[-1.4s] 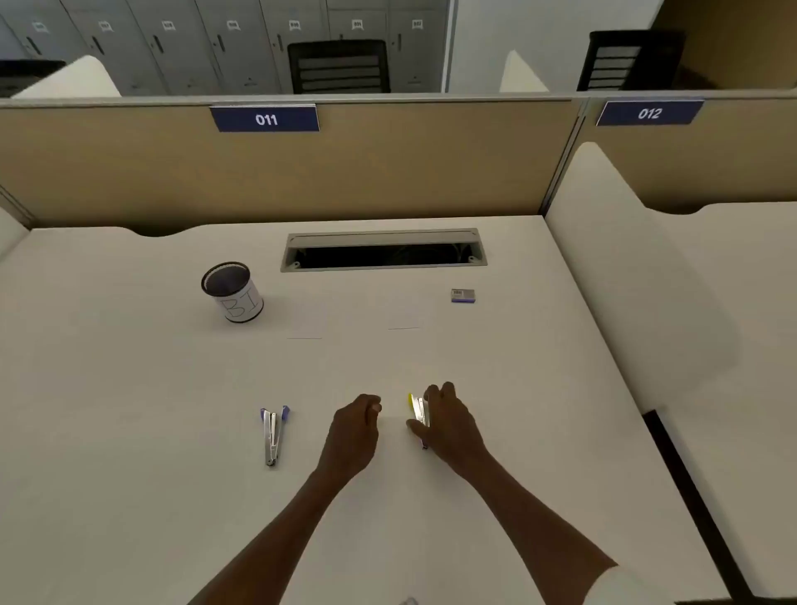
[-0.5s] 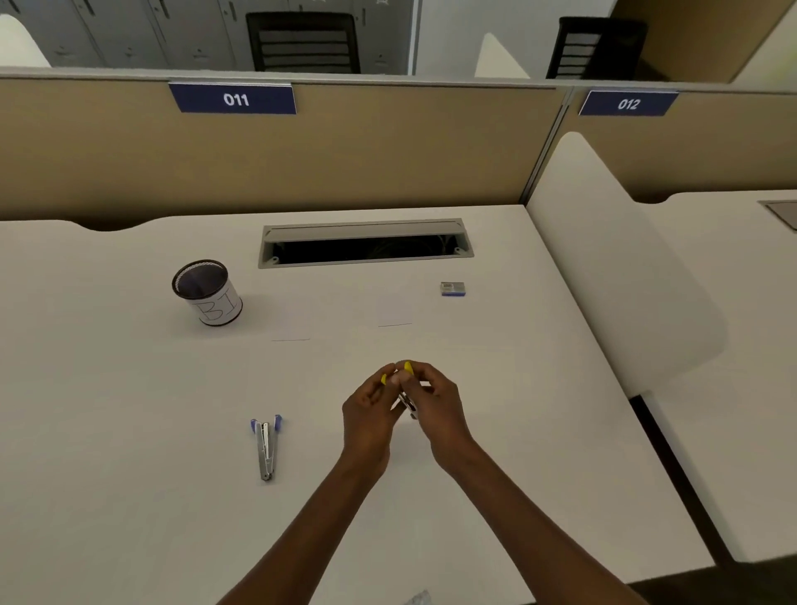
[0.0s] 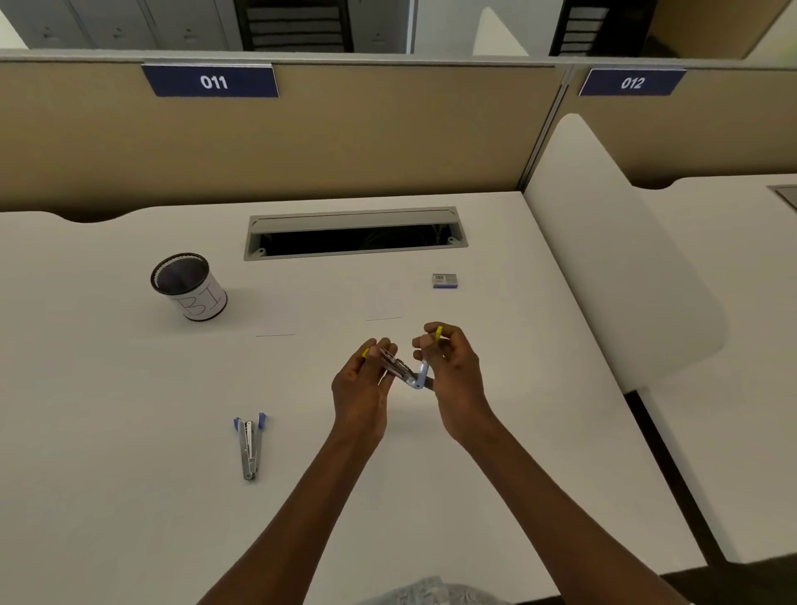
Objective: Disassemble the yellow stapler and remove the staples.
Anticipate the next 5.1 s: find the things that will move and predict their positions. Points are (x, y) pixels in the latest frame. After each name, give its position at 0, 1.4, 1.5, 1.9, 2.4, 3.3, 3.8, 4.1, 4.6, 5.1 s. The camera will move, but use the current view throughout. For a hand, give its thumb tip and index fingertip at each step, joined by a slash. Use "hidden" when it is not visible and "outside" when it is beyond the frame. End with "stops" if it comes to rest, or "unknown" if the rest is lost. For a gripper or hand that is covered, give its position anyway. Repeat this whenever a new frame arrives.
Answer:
yellow stapler: (408, 372) (412, 383) (410, 383) (395, 379) (395, 381) (397, 387) (411, 417) (412, 416) (428, 408) (419, 412)
left hand: (377, 350)/(377, 342) (380, 345)/(387, 332) (376, 345)/(384, 334) (357, 342)/(366, 332) (373, 353)/(372, 338) (370, 355)/(378, 354) (382, 388)/(380, 398) (383, 384)/(378, 398) (395, 371)/(398, 376) (391, 384)/(399, 394)
right hand: (425, 336)/(424, 329) (395, 347)/(399, 370) (400, 351)/(397, 363) (397, 366)/(389, 373) (396, 400)/(401, 387) (400, 399)/(404, 386) (403, 413)/(403, 415) (409, 414)/(408, 416) (429, 403)/(416, 412) (419, 411)/(407, 414)

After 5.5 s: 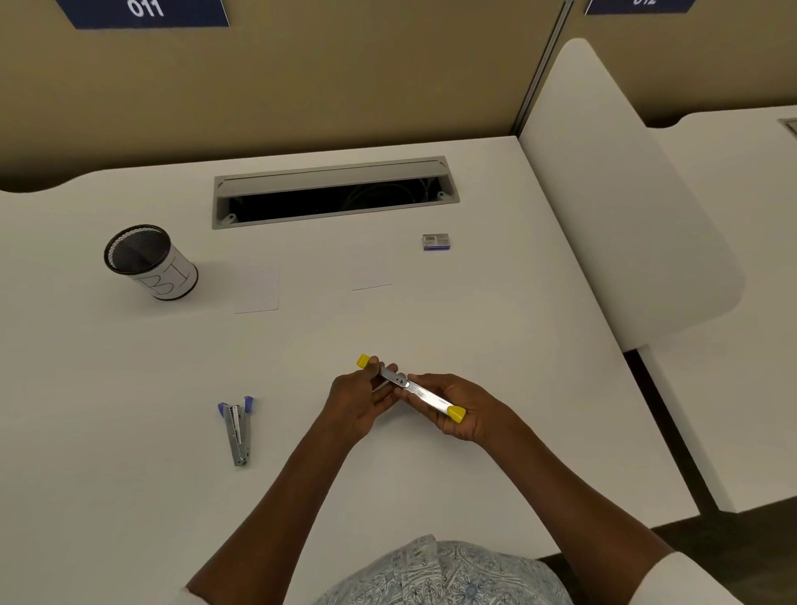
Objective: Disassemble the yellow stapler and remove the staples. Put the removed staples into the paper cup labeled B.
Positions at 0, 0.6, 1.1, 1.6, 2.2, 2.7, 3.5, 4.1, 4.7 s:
yellow stapler: (410, 387) (410, 395) (392, 364) (382, 329) (381, 342) (384, 342) (393, 343) stops
left hand: (378, 362)/(388, 369) (379, 361)/(381, 371) (367, 350)/(365, 348) (357, 324)/(359, 323) (355, 342)/(357, 338) (352, 339)/(350, 333) (285, 340)/(283, 328) (184, 344)/(177, 327) (184, 346)/(168, 328)
right hand: (408, 386)/(399, 388) (412, 390)/(404, 394) (409, 374)/(408, 364) (400, 327)/(396, 323) (396, 336)/(392, 331) (405, 338)/(399, 318) (381, 366)/(374, 366) (254, 282)/(243, 282) (151, 232)/(141, 237)

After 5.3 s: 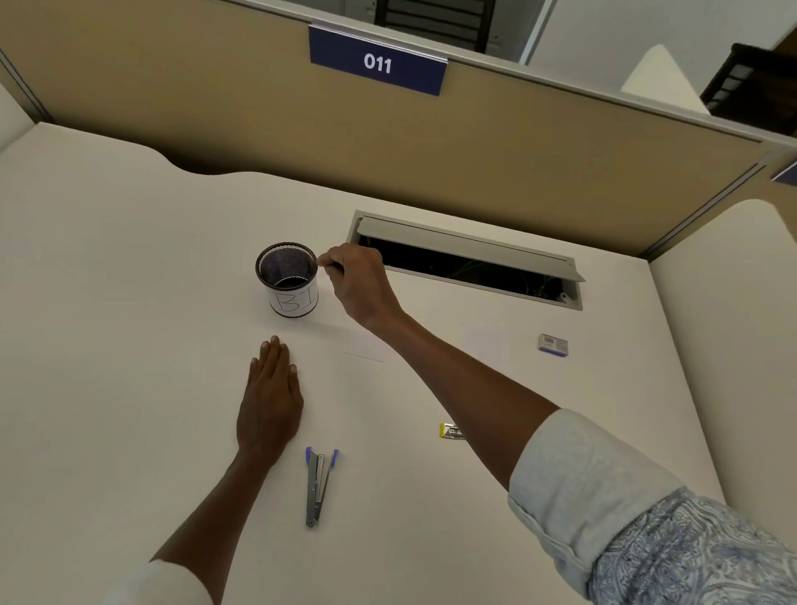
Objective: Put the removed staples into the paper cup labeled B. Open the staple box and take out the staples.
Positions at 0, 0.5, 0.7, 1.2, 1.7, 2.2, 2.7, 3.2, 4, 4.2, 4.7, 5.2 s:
small staple box: (553, 346) (553, 346) (553, 346) (553, 346) (553, 346) (555, 349) (561, 359) (576, 376) (565, 375) (562, 379) stops
left hand: (288, 371)/(278, 346) (307, 364)/(300, 350) (356, 372)/(349, 355) (457, 365)/(455, 358) (518, 348)/(507, 337) (532, 343)/(525, 334) (555, 354)/(542, 352) (561, 364)/(562, 366) (551, 365)/(551, 366) (547, 368)/(550, 372) (539, 369)/(546, 372) (532, 371)/(544, 373)
right hand: (336, 264)/(325, 262) (456, 341)/(441, 336) (496, 367)/(481, 360) (576, 395)/(563, 387) (577, 367)/(584, 337) (571, 361)/(565, 346) (570, 372)/(578, 350) (597, 393)/(601, 376) (589, 385)/(584, 390) (584, 392)/(583, 397) (590, 400)/(587, 400) (592, 399)/(582, 401)

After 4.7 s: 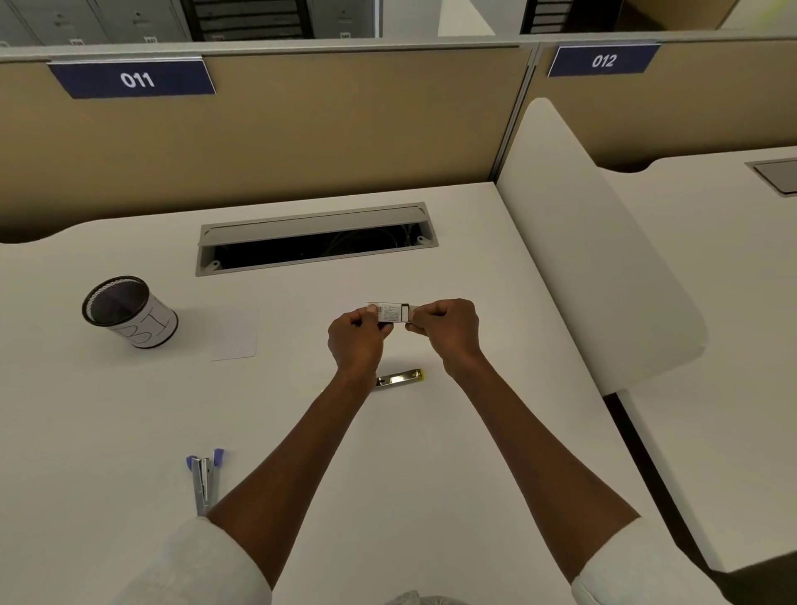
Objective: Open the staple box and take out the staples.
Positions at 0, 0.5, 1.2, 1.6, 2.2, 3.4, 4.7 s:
small staple box: (391, 313) (390, 315) (390, 316) (390, 317) (390, 319) (393, 314) (408, 290)
left hand: (369, 310)/(379, 310) (366, 314)/(378, 312) (369, 316)/(381, 315) (370, 317)/(380, 316) (367, 320)/(376, 318) (373, 314)/(376, 312) (385, 297)/(391, 296)
right hand: (418, 321)/(413, 322) (416, 320)/(409, 324) (416, 324)/(407, 331) (415, 315)/(412, 318) (418, 299)/(419, 308) (413, 313)/(410, 315) (394, 299)/(419, 294)

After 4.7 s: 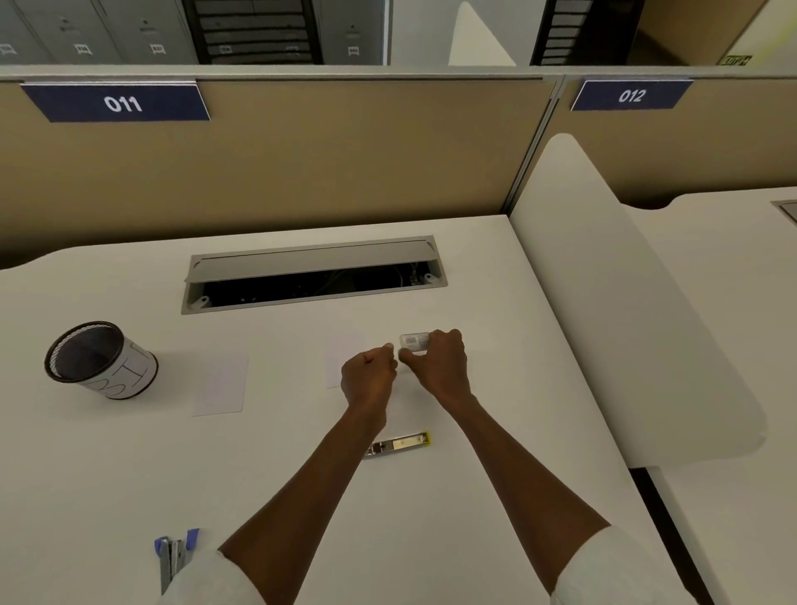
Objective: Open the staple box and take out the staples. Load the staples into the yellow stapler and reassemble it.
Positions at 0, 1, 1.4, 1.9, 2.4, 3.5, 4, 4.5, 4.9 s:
yellow stapler: (389, 445) (389, 445) (389, 445) (389, 445) (356, 456) (366, 433) (381, 436) (383, 436) (393, 429)
small staple box: (415, 341) (417, 320) stops
left hand: (389, 351)/(396, 351) (373, 359)/(375, 351) (356, 370)/(359, 365) (329, 435)/(337, 421) (326, 447)/(324, 427) (357, 416)/(368, 401) (372, 416)/(390, 407) (377, 417)/(393, 405) (379, 414)/(398, 400)
right hand: (398, 351)/(426, 343) (403, 324)/(429, 327) (444, 351)/(436, 343) (383, 435)/(392, 437) (373, 446)/(387, 456) (416, 418)/(408, 424) (410, 405)/(403, 397) (412, 422)/(407, 423) (394, 414)/(392, 412)

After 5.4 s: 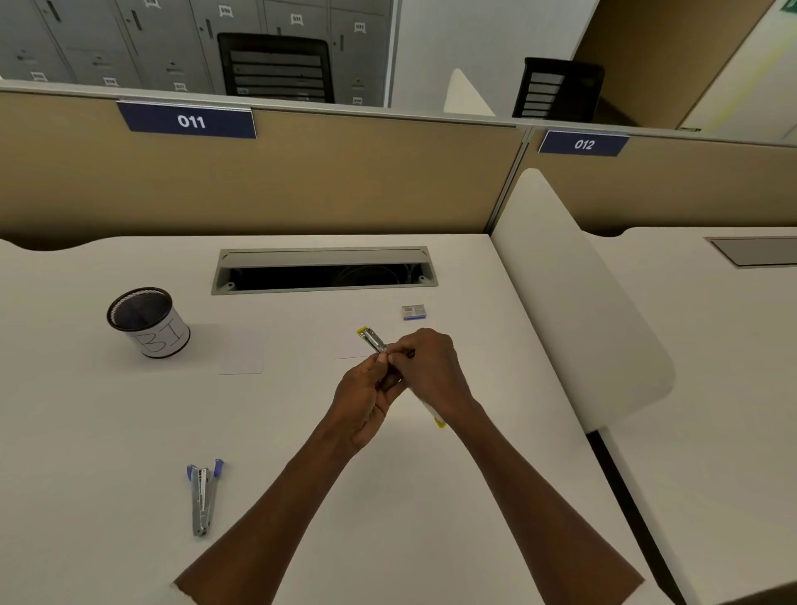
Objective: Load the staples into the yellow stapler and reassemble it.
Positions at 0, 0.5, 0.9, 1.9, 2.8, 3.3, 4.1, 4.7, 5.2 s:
yellow stapler: (387, 357) (388, 358) (387, 352) (378, 339) (402, 380) (392, 359) (406, 363) (390, 387) (367, 446)
left hand: (382, 357)/(403, 351) (384, 358)/(401, 349) (387, 355)/(405, 348) (385, 347)/(402, 343) (394, 354)/(409, 354) (382, 351)/(395, 347) (398, 364)/(416, 366) (381, 389)/(399, 395) (311, 398)/(321, 390)
right hand: (394, 353)/(385, 352) (393, 356)/(372, 333) (398, 349)/(385, 332) (382, 359)/(383, 335) (404, 335)/(399, 337) (403, 385)/(411, 374) (403, 340)/(398, 345) (379, 377)/(391, 376) (356, 441)/(372, 436)

